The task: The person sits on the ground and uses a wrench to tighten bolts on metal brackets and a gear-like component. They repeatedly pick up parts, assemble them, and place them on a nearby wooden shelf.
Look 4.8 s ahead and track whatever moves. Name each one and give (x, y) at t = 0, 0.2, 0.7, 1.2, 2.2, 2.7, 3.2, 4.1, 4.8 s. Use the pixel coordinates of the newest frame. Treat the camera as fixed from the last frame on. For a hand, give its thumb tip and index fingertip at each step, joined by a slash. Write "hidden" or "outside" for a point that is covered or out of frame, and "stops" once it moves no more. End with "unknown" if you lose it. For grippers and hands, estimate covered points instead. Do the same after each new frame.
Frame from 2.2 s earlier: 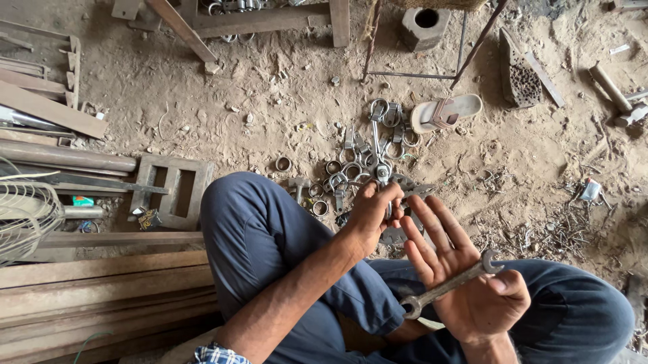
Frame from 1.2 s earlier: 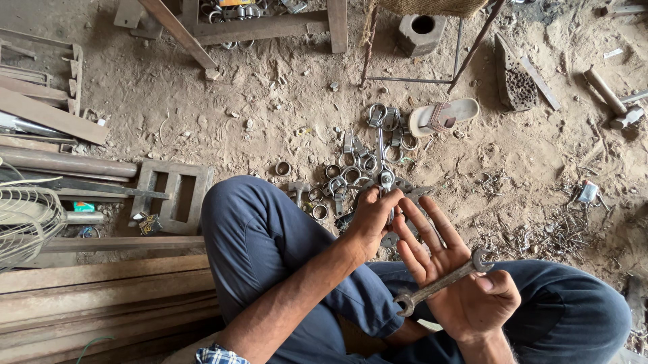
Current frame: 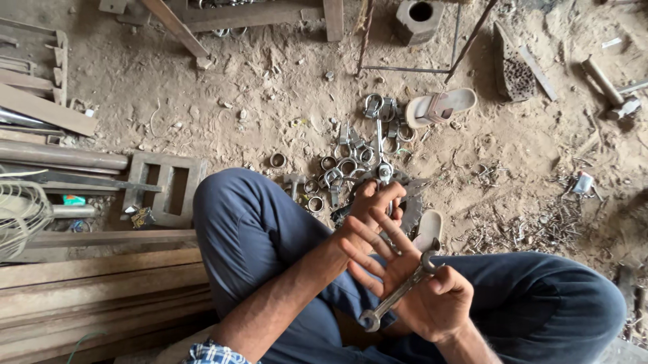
open-ended steel wrench: (401, 290) (403, 291) (399, 295) (552, 243) (520, 247) (512, 242) (510, 242) (511, 244) (484, 240)
metal ring clamp with flat bracket: (384, 172) (384, 171) (388, 170) (397, 175) (403, 181) (441, 218) (440, 216) (456, 237) (450, 233)
left hand: (402, 188)/(394, 195) (401, 189)/(394, 195) (399, 195)/(397, 189) (411, 197)/(399, 200) (416, 205)/(405, 203) (434, 239)/(413, 221) (433, 238)/(413, 221) (443, 261)/(435, 213) (444, 255)/(431, 224)
right hand: (435, 290)/(369, 209) (435, 289)/(373, 206) (421, 261)/(372, 211) (610, 252)/(580, 219) (548, 216)/(529, 210) (484, 214)/(478, 210) (502, 214)/(480, 224) (531, 215)/(495, 223) (473, 224)/(465, 212)

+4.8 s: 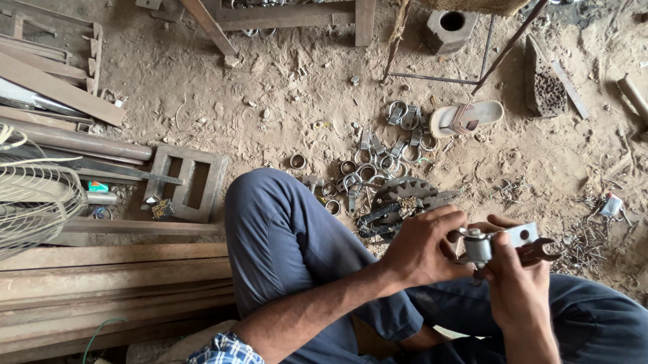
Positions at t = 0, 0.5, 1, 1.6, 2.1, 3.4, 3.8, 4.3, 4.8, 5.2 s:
open-ended steel wrench: (516, 256) (493, 257) (513, 260) (482, 268) outside outside outside (501, 272) (584, 308) (587, 287)
metal ring clamp with flat bracket: (480, 247) (461, 234) (476, 238) (450, 238) outside outside outside (422, 257) (337, 162) (323, 60)
left hand: (473, 268)/(460, 236) (464, 255)/(448, 229) (465, 254)/(454, 213) (443, 242)/(438, 216) outside outside outside (417, 281)/(402, 249) (350, 175)/(331, 156) (337, 66)/(338, 57)
right hand: (506, 238)/(497, 226) (467, 240)/(482, 229) (534, 227)/(485, 216) (462, 255)/(466, 240) outside outside outside (461, 270)/(470, 215) (614, 268)/(556, 263) (597, 270)/(558, 270)

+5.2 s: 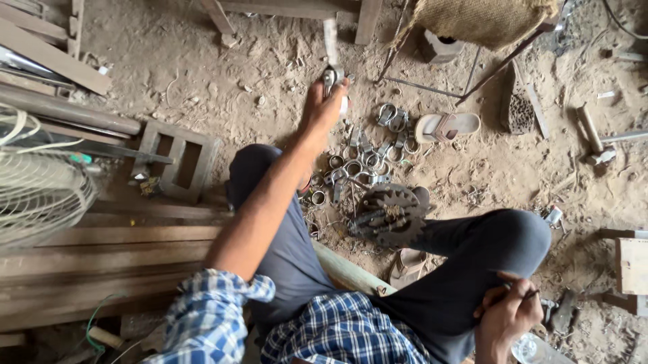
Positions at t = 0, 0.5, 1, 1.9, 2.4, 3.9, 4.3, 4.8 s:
metal ring clamp with flat bracket: (332, 77) (348, 86) (316, 89) (326, 86) (309, 98) hidden hidden hidden
left hand: (344, 85)/(345, 75) (375, 101)/(371, 83) (335, 86)/(335, 82) (348, 98)/(347, 87) (331, 103)/(323, 94) (397, 113)/(389, 111) (391, 102)/(375, 92) (398, 111)/(395, 106)

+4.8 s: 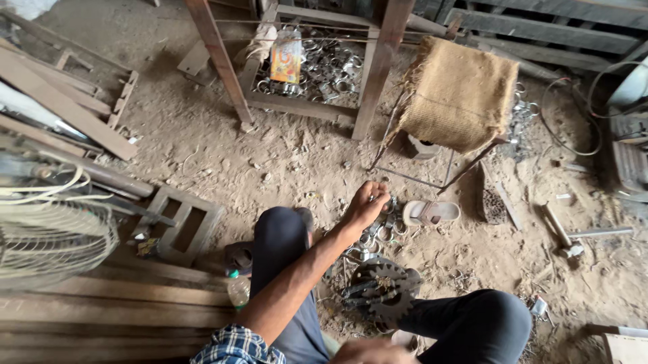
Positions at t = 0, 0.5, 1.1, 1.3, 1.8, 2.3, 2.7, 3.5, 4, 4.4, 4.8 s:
open-ended steel wrench: hidden (422, 238) (448, 111) hidden hidden hidden hidden (442, 146) (412, 358) (423, 358) (386, 330)
metal ring clamp with flat bracket: hidden hidden hidden hidden hidden hidden hidden (350, 187) (399, 323) (393, 330) (365, 302)
left hand: (388, 195)/(385, 191) (348, 170)/(349, 172) (309, 96)/(305, 91) (310, 95)/(305, 87) (313, 112)/(312, 104) (311, 109)/(304, 103) (299, 76)/(295, 63) (333, 147)/(343, 160) (392, 299)/(394, 293) (392, 332)/(393, 292) (368, 306)/(368, 280)
right hand: (368, 335)/(351, 327) (426, 230)/(408, 239) (444, 110)/(445, 113) (440, 117)/(440, 121) (458, 120)/(457, 124) (451, 123)/(450, 127) (446, 122)/(446, 122) (432, 138)/(434, 136) (389, 349)/(403, 329) (400, 343)/(403, 333) (366, 322)/(371, 314)

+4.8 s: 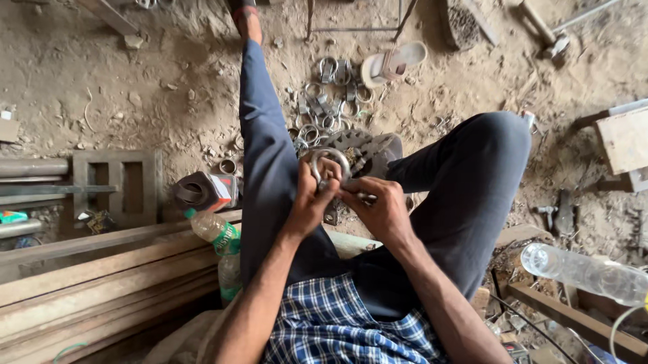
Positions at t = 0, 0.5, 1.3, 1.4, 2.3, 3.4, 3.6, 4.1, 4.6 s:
open-ended steel wrench: (362, 196) (355, 197) (328, 175) (324, 176) (315, 182) (316, 213) (330, 215) (367, 224) (332, 191)
metal ring clamp with flat bracket: (330, 176) (324, 186) (290, 168) (286, 167) (281, 163) (277, 200) (289, 202) (353, 220) (294, 175)
left hand: (334, 179)/(326, 152) (332, 193)/(314, 168) (287, 174)/(274, 150) (284, 171)/(272, 152) (274, 168)/(278, 168) (275, 167)/(282, 186) (295, 173)/(297, 199) (340, 207)/(336, 216) (285, 175)/(286, 177)
right hand: (339, 197)/(342, 186) (343, 200)/(345, 188) (356, 177)/(345, 169) (341, 182)/(330, 169) (337, 198)/(317, 169) (329, 225)/(307, 209) (349, 225)/(327, 212) (377, 226)/(372, 223) (360, 220)/(341, 188)

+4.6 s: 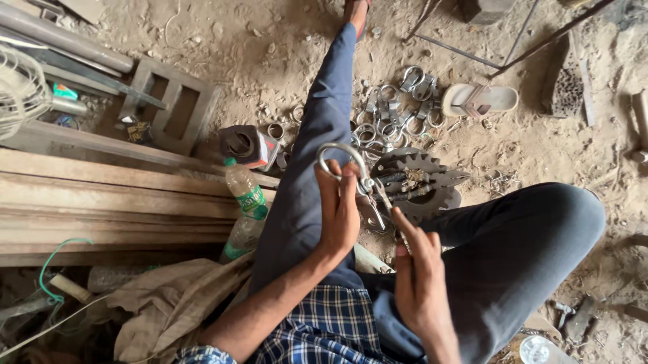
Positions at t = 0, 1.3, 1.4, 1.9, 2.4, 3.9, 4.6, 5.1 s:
open-ended steel wrench: (391, 210) (390, 224) (391, 222) (369, 220) (362, 217) (396, 204) (443, 216) (479, 218)
metal ring clamp with flat bracket: (356, 177) (361, 201) (364, 199) (333, 184) (332, 193) (344, 184) (390, 203) (441, 215)
left hand: (348, 173)/(347, 175) (364, 178)/(375, 186) (368, 170)/(378, 183) (314, 177)/(321, 171) (320, 208)/(322, 182) (340, 173)/(336, 171) (381, 200)/(386, 197) (424, 207)/(425, 201)
right hand: (406, 251)/(401, 212) (419, 259)/(401, 222) (421, 259)/(401, 220) (382, 252)/(380, 218) (365, 265)/(367, 217) (413, 224)/(406, 206) (426, 212)/(419, 204) (453, 218)/(440, 216)

